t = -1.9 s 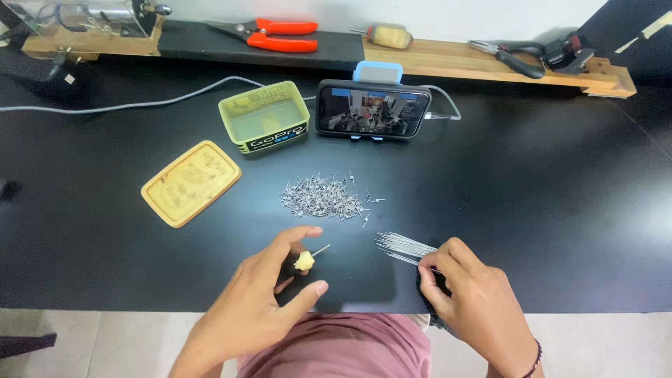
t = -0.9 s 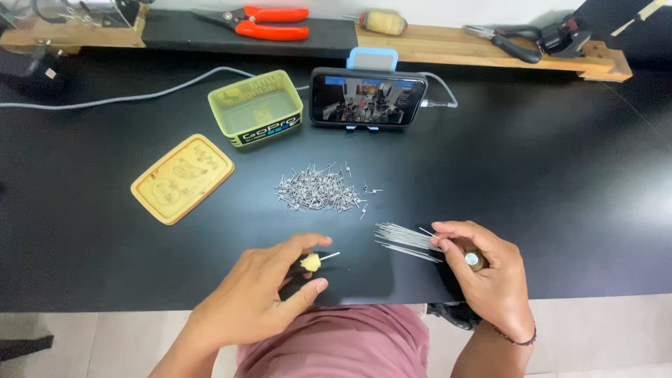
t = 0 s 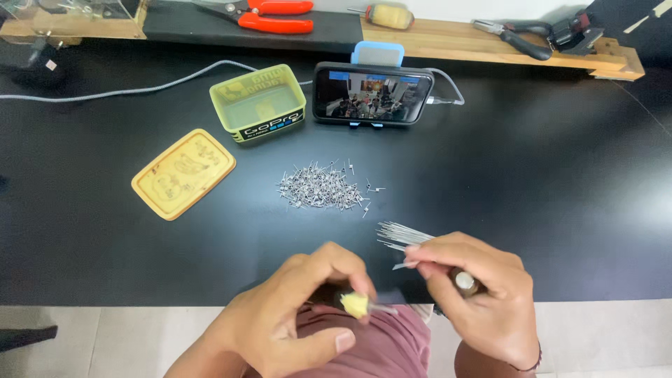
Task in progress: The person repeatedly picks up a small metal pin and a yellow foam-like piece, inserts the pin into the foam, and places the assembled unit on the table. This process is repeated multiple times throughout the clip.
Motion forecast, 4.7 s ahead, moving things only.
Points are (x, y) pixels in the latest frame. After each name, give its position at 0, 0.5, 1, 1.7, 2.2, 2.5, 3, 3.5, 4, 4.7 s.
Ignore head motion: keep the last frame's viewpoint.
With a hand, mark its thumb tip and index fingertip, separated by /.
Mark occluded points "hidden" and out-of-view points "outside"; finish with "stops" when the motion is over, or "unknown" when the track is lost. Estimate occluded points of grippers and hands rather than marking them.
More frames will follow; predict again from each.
black-handled mandrel tool with yellow collar and metal rod: (354, 305) (366, 307) (365, 292) (354, 256) (361, 256) (362, 259) (368, 263) (371, 265) (365, 258) (359, 246)
yellow-wrapped barrel winding tool: (465, 281) (452, 296) (451, 288) (412, 250) (393, 254) (394, 258) (396, 258) (397, 262) (390, 254) (387, 242)
thin metal wire pin: (405, 265) (380, 307) (380, 295) (374, 257) (377, 263) (373, 257) (377, 269) (374, 238) (372, 244) (368, 252)
left hand: (349, 334)/(366, 293) (367, 315)/(373, 298) (367, 304)/(379, 284) (364, 267)/(366, 250) (368, 267)/(369, 252) (367, 271)/(368, 256) (362, 270)/(397, 251) (365, 267)/(397, 248) (358, 260)/(384, 240) (357, 250)/(366, 238)
right hand: (423, 258)/(410, 259) (412, 275)/(393, 291) (413, 267)/(393, 282) (409, 270)/(423, 247) (408, 256)/(402, 262) (396, 273)/(400, 243) (399, 254)/(393, 230) (412, 236)/(410, 277) (403, 239)/(413, 253) (392, 256)/(400, 237)

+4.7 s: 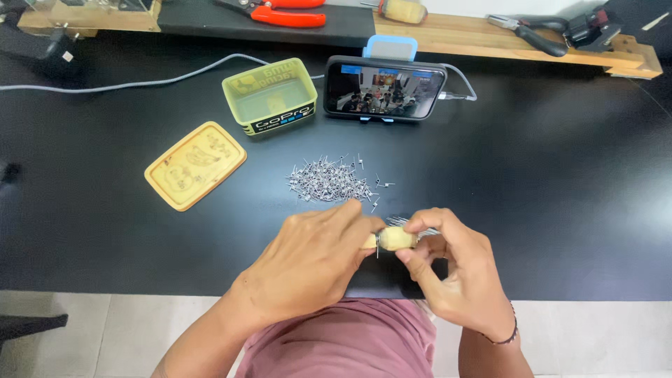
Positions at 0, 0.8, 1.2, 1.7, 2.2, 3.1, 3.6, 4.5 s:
yellow-wrapped barrel winding tool: (397, 238) (398, 246) (399, 244) (399, 244) (400, 244) (399, 242) (397, 249) (458, 260)
left hand: (366, 245)/(376, 233) (369, 259)/(363, 241) (374, 265)/(363, 241) (375, 261)/(362, 240) (368, 260)/(361, 237) (368, 261)/(361, 238) (366, 259)/(366, 243) (336, 233)/(312, 197)
right hand: (401, 252)/(410, 234) (403, 253)/(403, 234) (403, 252)/(403, 234) (402, 251)/(401, 233) (402, 254)/(403, 236) (402, 254)/(405, 240) (414, 237)/(416, 263) (427, 248)/(418, 247)

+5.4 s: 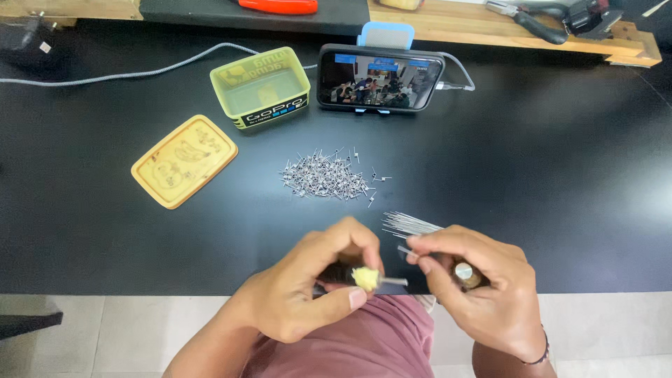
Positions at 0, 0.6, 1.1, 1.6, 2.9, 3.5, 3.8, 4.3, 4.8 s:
black-handled mandrel tool with yellow collar and metal rod: (364, 278) (371, 291) (356, 247) (366, 247) (372, 248) (367, 240) (370, 243) (351, 232) (333, 221)
yellow-wrapped barrel winding tool: (466, 274) (455, 288) (417, 239) (400, 246) (399, 244) (398, 237) (398, 241) (432, 251) (465, 261)
thin metal wire pin: (405, 250) (383, 295) (378, 252) (379, 252) (379, 253) (379, 243) (381, 242) hidden hidden
left hand: (364, 291)/(372, 270) (372, 295)/(379, 282) (353, 261)/(367, 245) (371, 260)/(377, 242) (368, 252)/(381, 238) (364, 245)/(369, 234) (366, 244)/(364, 239) (276, 213)/(304, 196) (340, 238)/(328, 218)
right hand: (419, 257)/(412, 248) (412, 264)/(397, 279) (428, 250)/(418, 253) (410, 256)/(409, 245) (399, 258)/(410, 246) (403, 244)/(406, 231) (408, 230)/(402, 253) (424, 252)/(421, 252) (438, 242)/(439, 245)

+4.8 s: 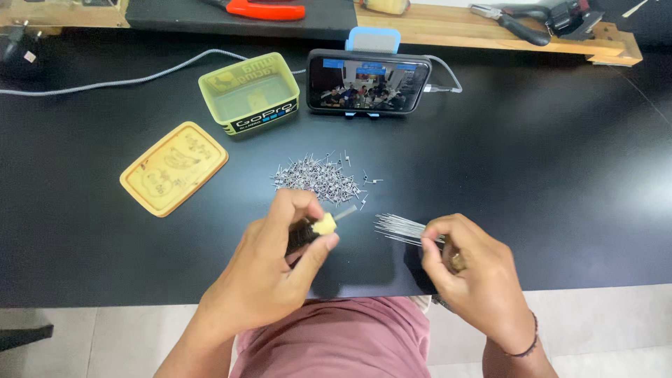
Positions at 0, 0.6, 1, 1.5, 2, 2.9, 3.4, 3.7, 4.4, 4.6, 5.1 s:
black-handled mandrel tool with yellow collar and metal rod: (323, 225) (359, 300) (361, 297) (348, 253) (352, 249) (369, 254) (365, 249) (366, 248) (366, 247) (363, 246) (335, 227)
yellow-wrapped barrel winding tool: (456, 260) (449, 287) (444, 292) (414, 258) (408, 245) (398, 252) (395, 245) (394, 245) (394, 245) (392, 243) hidden
thin metal wire pin: (430, 240) (380, 297) (375, 298) (370, 256) (371, 249) (380, 244) (376, 243) (373, 259) (377, 245) (375, 242) hidden
left hand: (330, 242)/(318, 222) (359, 308)/(361, 292) (362, 304)/(365, 288) (350, 265)/(361, 249) (360, 266)/(364, 242) (370, 269)/(365, 246) (365, 257)/(360, 243) (362, 252)/(371, 238) (360, 245)/(365, 241) (363, 251)/(360, 240) (262, 224)/(291, 204)
right hand: (428, 243)/(429, 246) (399, 267)/(392, 281) (397, 269)/(388, 285) (408, 269)/(392, 270) (413, 259)/(418, 239) (403, 242)/(416, 260) (398, 246)/(404, 242) (393, 261)/(405, 236) (408, 225)/(415, 268) (400, 233)/(401, 250) (412, 257)/(413, 245)

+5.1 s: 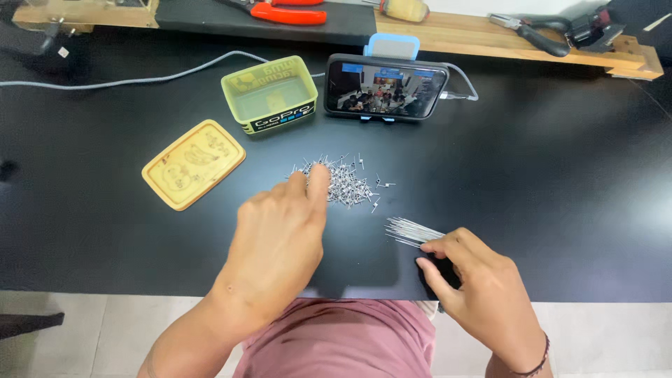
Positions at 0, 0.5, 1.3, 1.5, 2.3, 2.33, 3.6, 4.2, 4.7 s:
black-handled mandrel tool with yellow collar and metal rod: (351, 228) (326, 209) (383, 301) (381, 299) (370, 257) (370, 257) (378, 251) stops
yellow-wrapped barrel winding tool: hidden hidden hidden hidden (442, 254) (448, 256) (411, 250) stops
thin metal wire pin: hidden (409, 246) (397, 305) (395, 303) (393, 260) (394, 260) (395, 270) (391, 272) (391, 258)
left hand: (279, 221)/(308, 203) (330, 227)/(317, 208) (384, 309)/(388, 292) (382, 306)/(385, 293) (374, 272)/(382, 252) (375, 271)/(383, 252) (382, 262)/(385, 246) (382, 259)/(385, 237) (381, 256)/(382, 240)
right hand: (425, 262)/(426, 250) (436, 254)/(437, 258) (421, 274)/(407, 292) (419, 276)/(407, 292) (432, 266)/(442, 257) (431, 268)/(446, 256) (415, 260)/(417, 238) (409, 262)/(417, 239) (412, 251)/(414, 242)

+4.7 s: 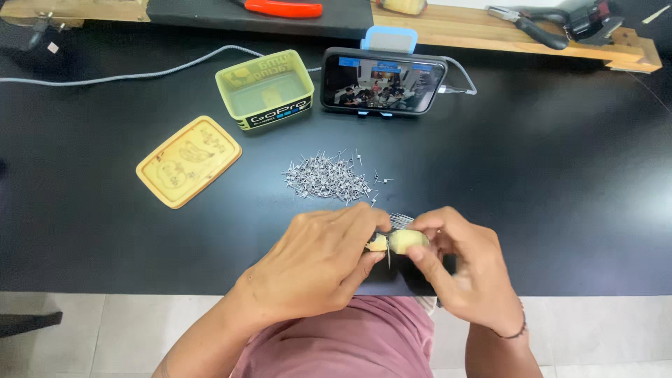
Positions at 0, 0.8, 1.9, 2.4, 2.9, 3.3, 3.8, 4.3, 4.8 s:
black-handled mandrel tool with yellow collar and metal rod: (377, 243) (382, 243) (343, 218) (371, 272) (357, 260) (380, 300) (380, 297) (369, 254) (377, 249)
yellow-wrapped barrel winding tool: (407, 242) (410, 241) hidden (474, 261) (480, 259) (468, 262) (451, 265) (435, 268) (419, 247)
thin metal wire pin: (388, 253) (393, 239) hidden hidden hidden hidden hidden hidden hidden
thin metal wire pin: hidden hidden (408, 240) (427, 223) (428, 236) (398, 303) (401, 286) (393, 261) (391, 249)
left hand: (379, 251)/(380, 235) (383, 245)/(379, 239) (351, 234)/(336, 214) (374, 286)/(377, 264) (361, 276)/(359, 255) (380, 307)/(386, 291) (380, 304)/(387, 289) (368, 265)/(382, 251) (383, 267)/(390, 245)
right hand: (410, 246)/(412, 237) (419, 232)/(417, 253) (436, 249)/(437, 254) (441, 236)/(431, 238) (439, 239)/(436, 247) (431, 262)/(413, 279) (429, 256)/(406, 279) (423, 283)/(399, 261) (419, 263)/(429, 237)

